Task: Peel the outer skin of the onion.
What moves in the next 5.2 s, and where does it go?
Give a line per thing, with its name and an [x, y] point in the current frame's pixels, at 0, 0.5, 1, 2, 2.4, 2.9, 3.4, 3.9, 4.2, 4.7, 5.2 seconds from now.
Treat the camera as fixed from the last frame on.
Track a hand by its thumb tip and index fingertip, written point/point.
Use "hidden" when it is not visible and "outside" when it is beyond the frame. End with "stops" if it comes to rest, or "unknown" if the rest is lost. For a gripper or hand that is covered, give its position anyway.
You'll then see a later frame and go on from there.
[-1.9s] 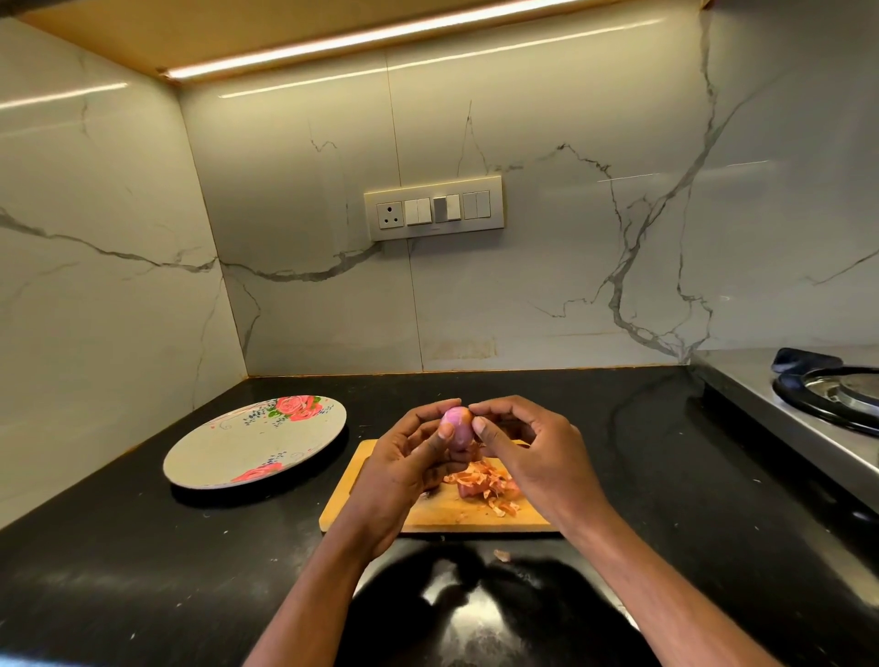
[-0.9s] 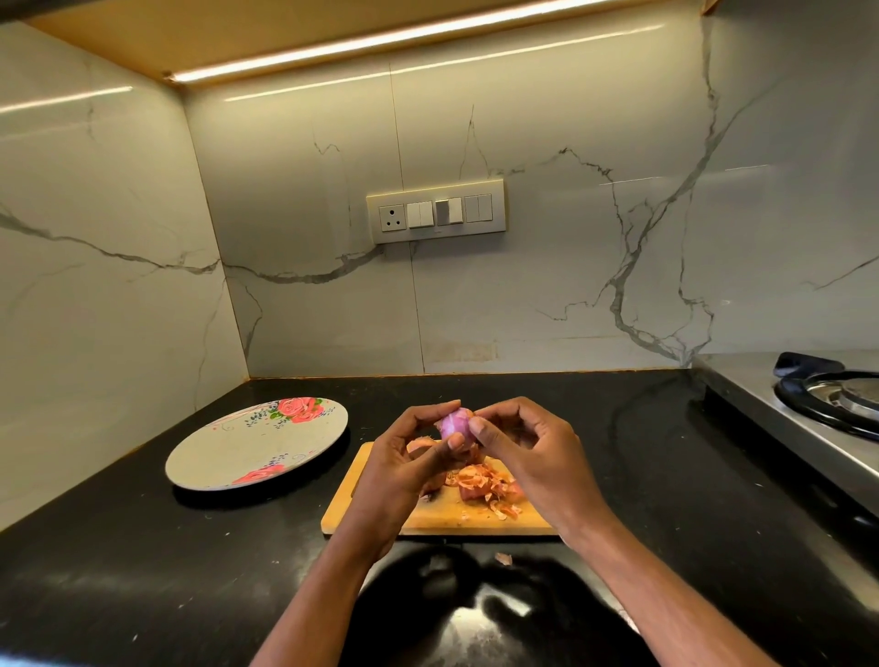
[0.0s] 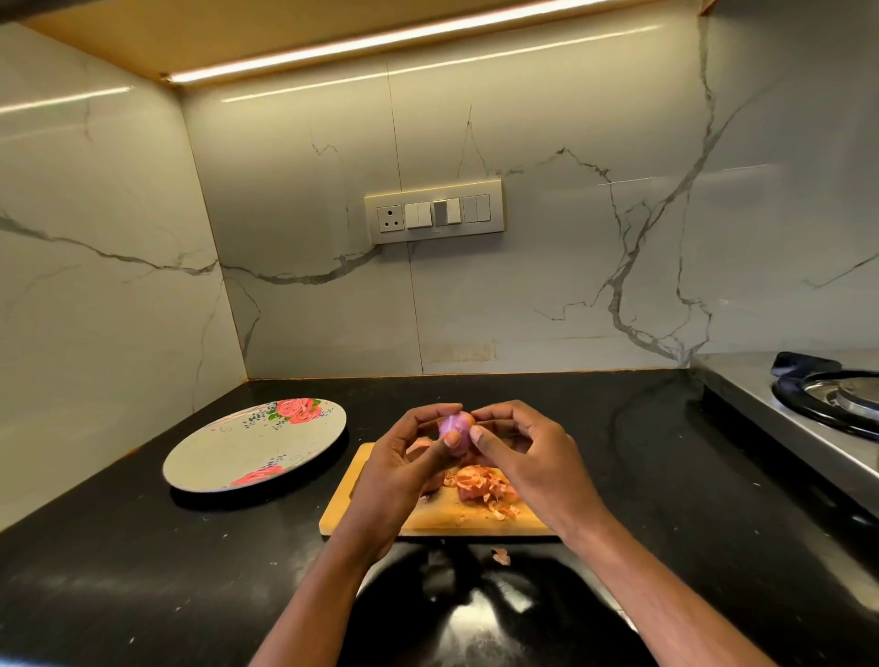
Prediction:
left hand: [458, 438]/[458, 409] [459, 443]/[459, 410] [454, 441]/[457, 411] [464, 449]/[462, 415] [461, 445]/[456, 411] [467, 455]/[461, 422] [468, 454]/[458, 413] [459, 433]/[452, 403] [459, 442]/[450, 408] stops
right hand: [470, 428]/[472, 418] [470, 434]/[476, 423] [482, 440]/[475, 419] [476, 429]/[477, 429] [481, 421]/[478, 415] [480, 429]/[490, 408] [480, 428]/[493, 405] [494, 438]/[482, 424] [471, 428]/[471, 417] [476, 433]/[475, 432] [471, 429]/[472, 423]

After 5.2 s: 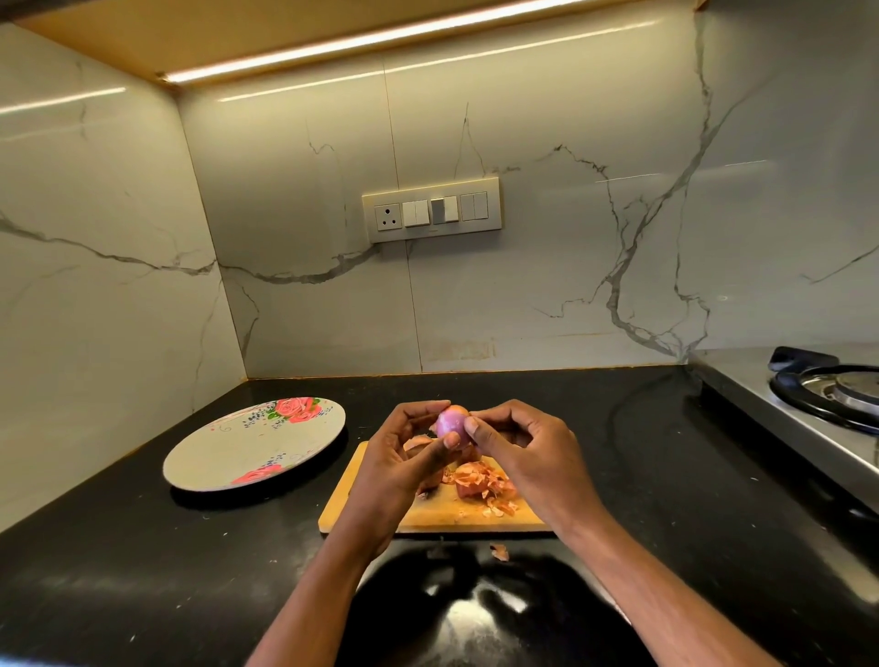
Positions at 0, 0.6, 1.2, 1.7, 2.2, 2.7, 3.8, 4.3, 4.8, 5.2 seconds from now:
left hand: [458, 442]/[449, 407] [457, 426]/[445, 401] [459, 441]/[444, 407] [454, 436]/[441, 406] [456, 438]/[447, 409] [440, 431]/[444, 406] [455, 435]/[448, 407] stops
right hand: [469, 425]/[470, 420] [496, 428]/[492, 417] [469, 427]/[471, 425] [481, 417]/[473, 418] [474, 428]/[476, 431] [493, 412]/[487, 412] [470, 428]/[477, 432] [465, 426]/[470, 419] [469, 427]/[475, 404] [481, 420]/[490, 403]

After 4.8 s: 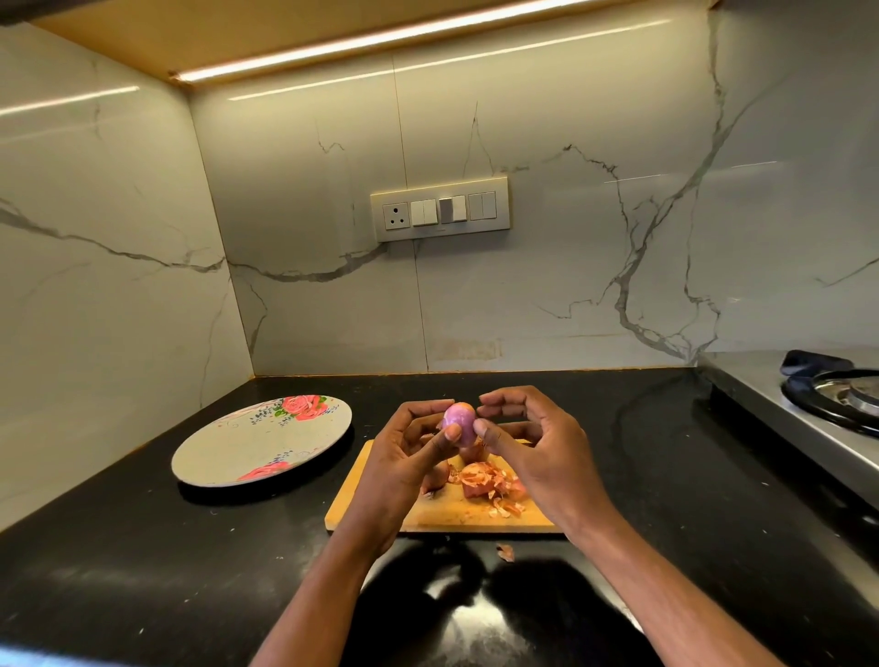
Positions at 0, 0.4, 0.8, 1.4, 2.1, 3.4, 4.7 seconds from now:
small purple onion: [460, 422] [463, 425] [454, 417] [463, 429] [462, 425] [460, 444] [464, 442]
left hand: [460, 432]/[451, 405] [456, 433]/[452, 408] [446, 431]/[451, 405] [470, 431]/[458, 409] [469, 459]/[450, 408] [478, 462]/[462, 421] [482, 463]/[455, 421]
right hand: [476, 427]/[483, 404] [489, 420]/[498, 403] [478, 419]/[482, 409] [484, 422]/[494, 405] [495, 427]/[482, 415] [470, 434]/[477, 432] [494, 434]/[513, 409]

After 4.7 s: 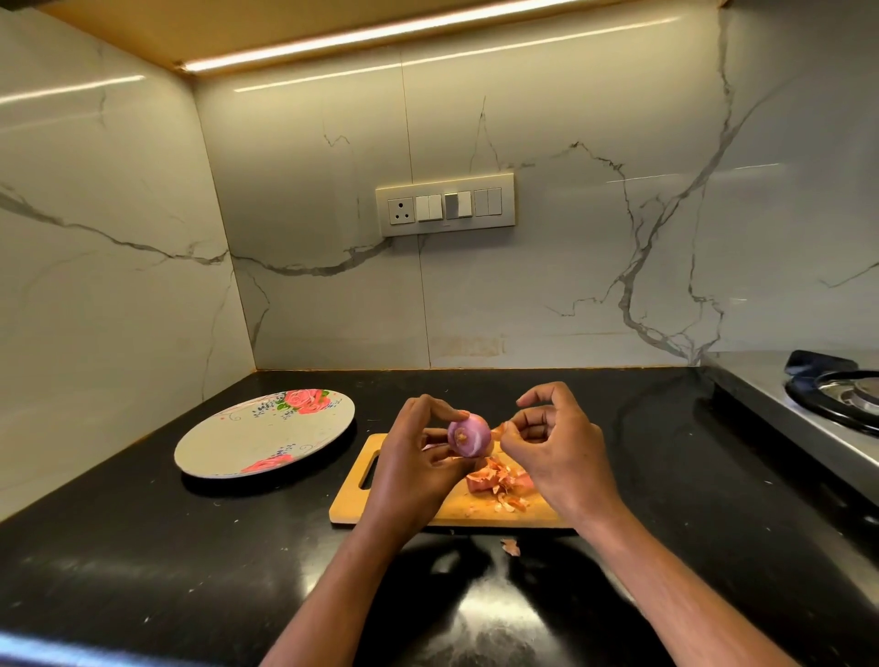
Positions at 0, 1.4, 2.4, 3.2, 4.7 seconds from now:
left hand: [488, 458]/[462, 415] [476, 439]/[467, 405] [473, 437]/[467, 406] [454, 416]/[468, 401] [444, 413]/[468, 404]
right hand: [499, 429]/[519, 405] [489, 427]/[488, 421] stops

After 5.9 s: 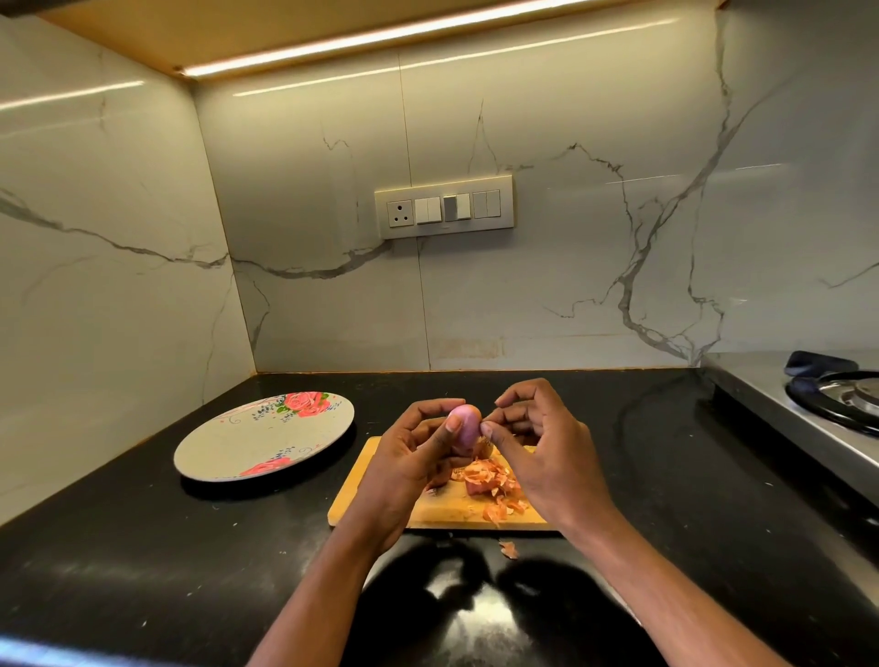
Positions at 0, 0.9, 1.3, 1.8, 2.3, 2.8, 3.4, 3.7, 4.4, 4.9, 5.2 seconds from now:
left hand: [459, 425]/[464, 407] [479, 457]/[461, 404] [478, 457]/[460, 406] [477, 454]/[457, 402] [483, 455]/[461, 405] [476, 456]/[465, 418] stops
right hand: [482, 429]/[500, 407] [476, 431]/[478, 412] [479, 431]/[480, 419] [509, 422]/[498, 414] [480, 424]/[477, 412] [481, 430]/[481, 434] [481, 432]/[482, 433] [479, 424]/[478, 427] [506, 418]/[506, 421] [477, 428]/[477, 418] [474, 436]/[476, 432]

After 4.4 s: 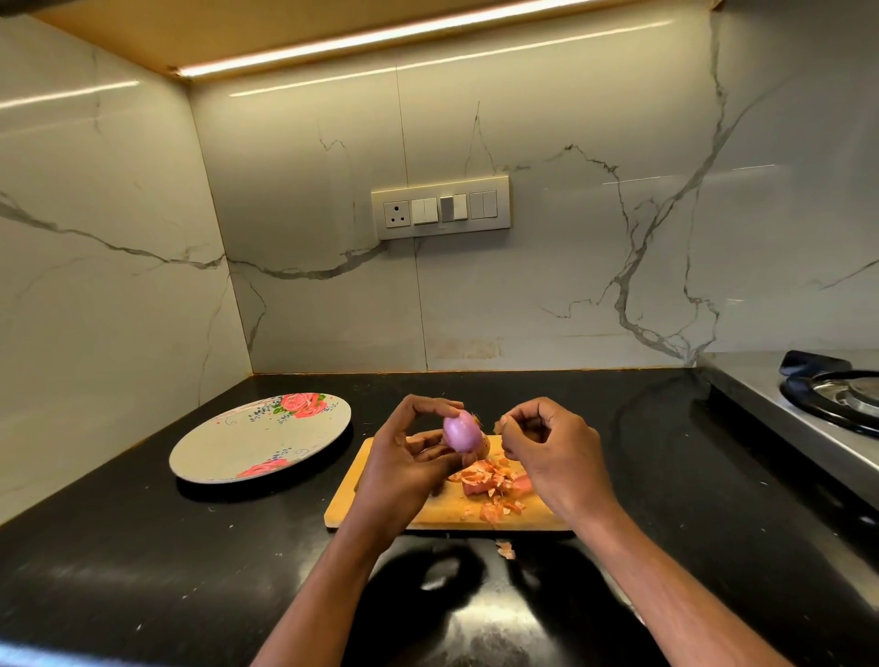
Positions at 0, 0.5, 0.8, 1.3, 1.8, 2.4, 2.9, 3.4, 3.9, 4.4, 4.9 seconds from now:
right hand: [503, 419]/[503, 421] [474, 429]/[474, 419] [471, 437]/[472, 432] [485, 427]/[477, 408] [476, 441]/[481, 437] [472, 435]/[480, 419] [483, 427]/[477, 406] [475, 437]/[475, 427] [483, 415]/[477, 412] [484, 423]/[487, 423] [485, 424]/[478, 417]

